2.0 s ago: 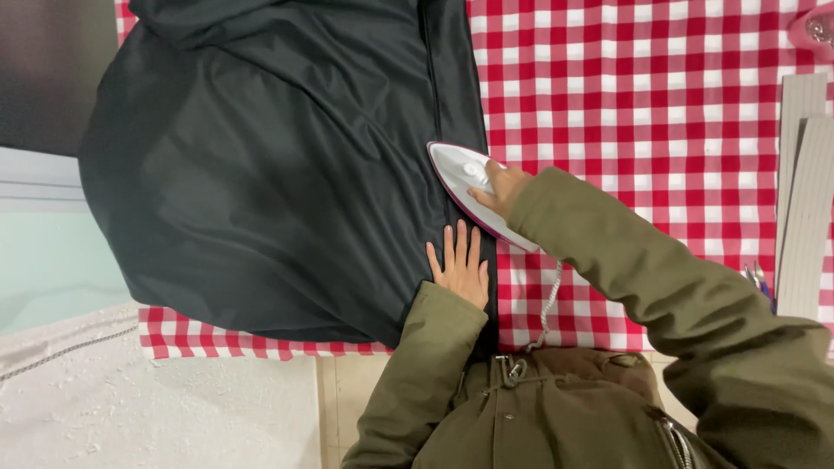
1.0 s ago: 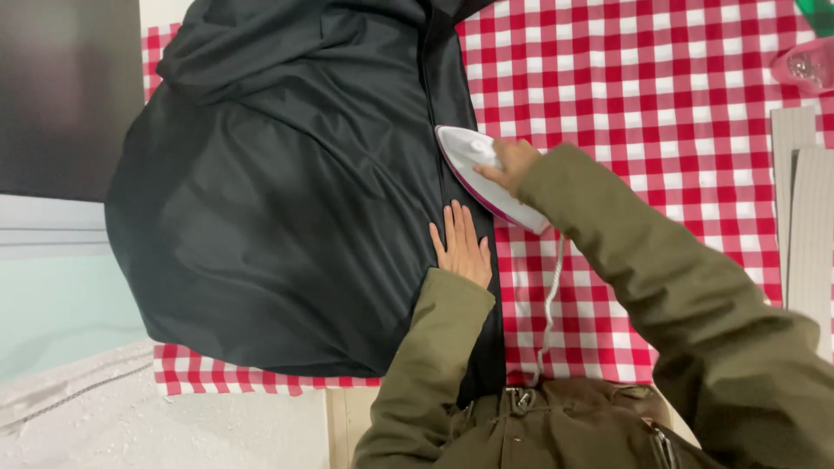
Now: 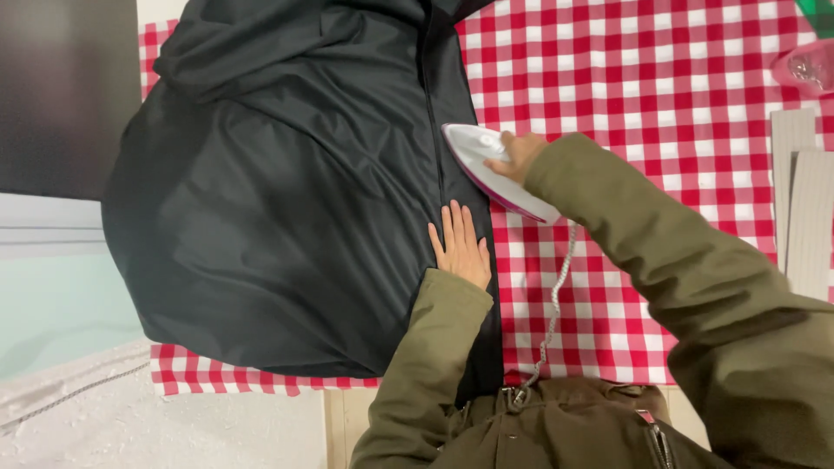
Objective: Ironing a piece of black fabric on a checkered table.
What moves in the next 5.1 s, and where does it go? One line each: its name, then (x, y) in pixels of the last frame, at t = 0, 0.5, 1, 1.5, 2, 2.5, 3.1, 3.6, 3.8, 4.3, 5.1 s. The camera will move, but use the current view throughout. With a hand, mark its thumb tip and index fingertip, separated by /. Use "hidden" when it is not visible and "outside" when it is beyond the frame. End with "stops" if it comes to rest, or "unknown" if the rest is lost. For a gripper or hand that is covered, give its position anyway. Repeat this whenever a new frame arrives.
white and purple iron: (495, 169) (703, 205) (798, 328) (793, 289) (793, 289) (704, 140) (792, 334) outside outside outside (825, 405)
black fabric: (302, 202) (302, 202) (298, 261) (333, 261) stops
left hand: (485, 243)/(463, 209) (444, 312)/(426, 281) (464, 412)/(458, 383) (428, 443)/(431, 420) (372, 408)/(342, 396) (382, 379)/(366, 361) (337, 357)/(317, 346) (315, 378)/(310, 366) (318, 383)/(314, 368) (463, 387)/(445, 373) (591, 468)/(602, 439)
right hand: (485, 166)/(507, 144) (701, 241)/(706, 212) (782, 359)/(811, 338) (735, 392)/(750, 388) (717, 275)/(753, 264) (710, 124)/(708, 115) (731, 339)/(757, 316) (767, 337)/(830, 307) (774, 325)/outside (762, 323)/(794, 310) (728, 331)/(763, 314)

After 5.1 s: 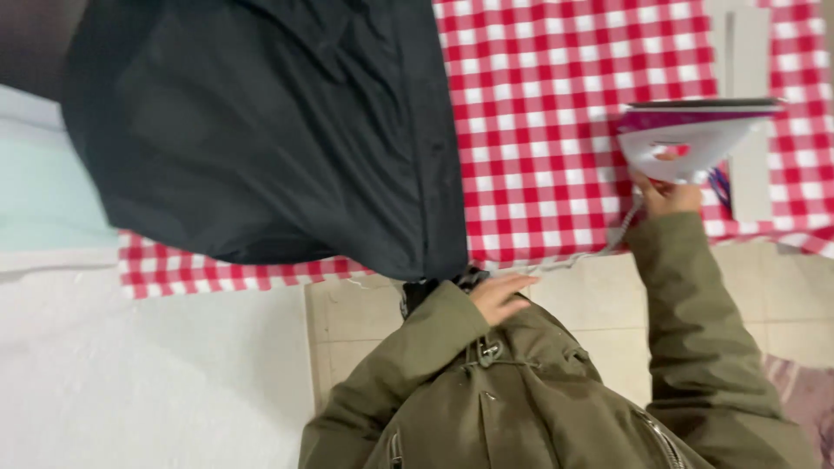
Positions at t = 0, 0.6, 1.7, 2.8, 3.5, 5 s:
white and purple iron: (684, 137) (610, 148) stops
black fabric: (274, 137) (274, 137) (298, 55) outside (307, 9) (300, 6)
left hand: (520, 301)/(529, 274) (275, 249)/(272, 241) (462, 125)/(463, 124) (451, 59)/(457, 57) (418, 176)/(433, 176) (411, 160)/(438, 144)
right hand: (634, 178)/(661, 158) (467, 292)/(474, 284) (379, 270)/(440, 273) (444, 289)/(443, 290) (408, 286)/(418, 287) (421, 179)/(430, 181)

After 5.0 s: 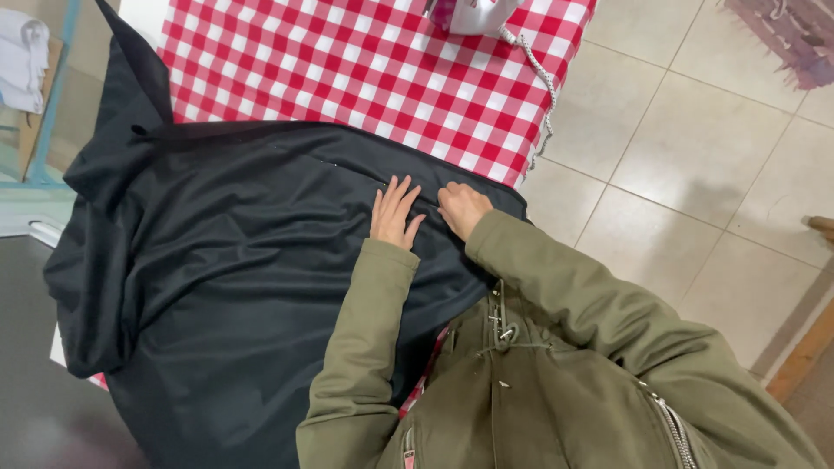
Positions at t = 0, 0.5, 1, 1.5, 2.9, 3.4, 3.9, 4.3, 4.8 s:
black fabric: (261, 267) (261, 267) (261, 267) (261, 267) (261, 267) (261, 267) (315, 262) (304, 245) (304, 284)
left hand: (422, 217)/(418, 187) (448, 215)/(449, 197) (462, 204)/(460, 199) (484, 220)/(482, 213) (439, 177)/(427, 168) (464, 172)/(448, 166) (393, 390)/(386, 424) (352, 409)/(368, 411) outside
right hand: (442, 213)/(447, 205) (485, 222)/(493, 215) (490, 230)/(498, 227) (498, 213)/(495, 213) outside outside outside (502, 98)/(498, 76) (501, 100)/(506, 89)

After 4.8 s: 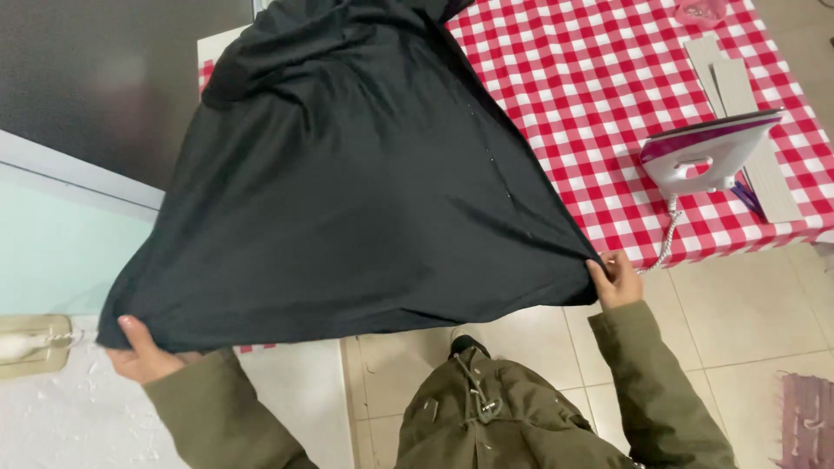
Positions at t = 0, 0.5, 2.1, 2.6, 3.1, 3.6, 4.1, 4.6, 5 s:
black fabric: (352, 189) (392, 256) (378, 158) (373, 143) (375, 166) (354, 186) (350, 173) stops
left hand: (134, 318)/(123, 303) (198, 454)/(189, 449) outside outside (432, 15)/(423, 16) (401, 10)/(407, 3) (424, 30)/(424, 39) (428, 13)/(438, 16) (417, 37)/(423, 20)
right hand: (586, 266)/(596, 266) (658, 354)/(667, 357) unknown

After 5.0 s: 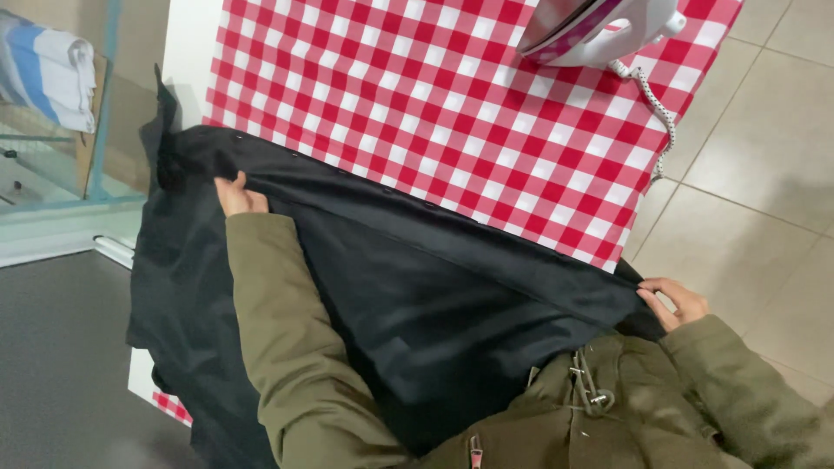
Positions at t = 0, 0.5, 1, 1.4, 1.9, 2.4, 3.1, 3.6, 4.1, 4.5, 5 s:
white and purple iron: (599, 30) (599, 30) (599, 30) (599, 30) (599, 30) outside (484, 183) (458, 177) (434, 164) (415, 158) (401, 151)
black fabric: (358, 287) (368, 290) (367, 295) (326, 293) (321, 308) stops
left hand: (241, 167)/(223, 149) (377, 185)/(377, 169) (377, 178)/(372, 154) (476, 244)/(463, 199) (500, 232)/(473, 198) (505, 231)/(470, 211) (434, 202)/(391, 184) (394, 191)/(371, 165) (355, 165)/(335, 136) (349, 163)/(328, 134) (335, 159)/(307, 139)
right hand: (642, 293)/(644, 283) (623, 285)/(628, 271) (617, 272)/(621, 267) (618, 265)/(622, 257) (663, 25)/outside (584, 22)/outside (468, 197)/(493, 183) (433, 191)/(456, 177) (408, 176)/(431, 165) (386, 166)/(411, 155) (370, 157)/(395, 146)

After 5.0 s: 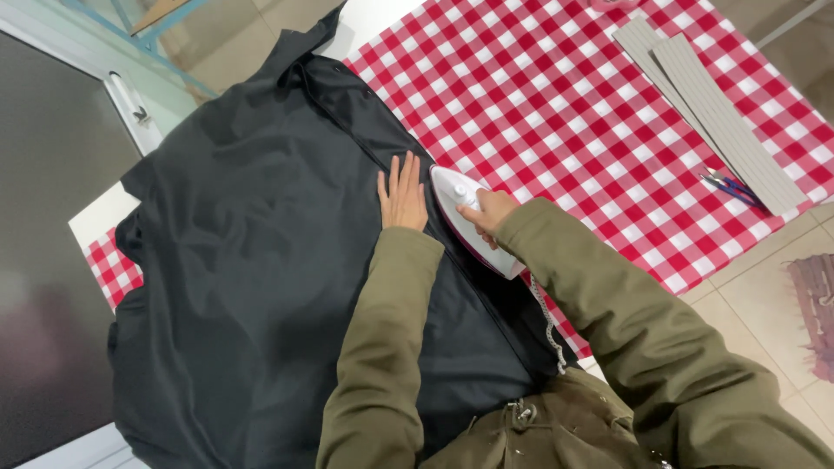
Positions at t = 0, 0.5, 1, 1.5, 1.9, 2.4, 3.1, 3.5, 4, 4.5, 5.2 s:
white and purple iron: (473, 219) (470, 219) (471, 217) (466, 221) (458, 236) (482, 254) (536, 265) (498, 291) (488, 289) (487, 290) (522, 293)
left hand: (421, 185)/(416, 157) (418, 186)/(415, 158) (418, 186)/(415, 157) (400, 189)/(404, 171) (398, 195)/(402, 176) (433, 192)/(426, 168) (437, 198)/(427, 169) (437, 208)/(428, 180) (434, 211)/(430, 183) stops
right hand: (458, 207)/(474, 212) (457, 207)/(473, 210) (457, 204)/(475, 210) (455, 213)/(471, 217) (452, 221)/(467, 226) (478, 232)/(493, 239) (538, 250)/(549, 253) (491, 285)/(511, 286) (484, 287)/(499, 284) (483, 288)/(502, 288) (526, 287)/(535, 278)

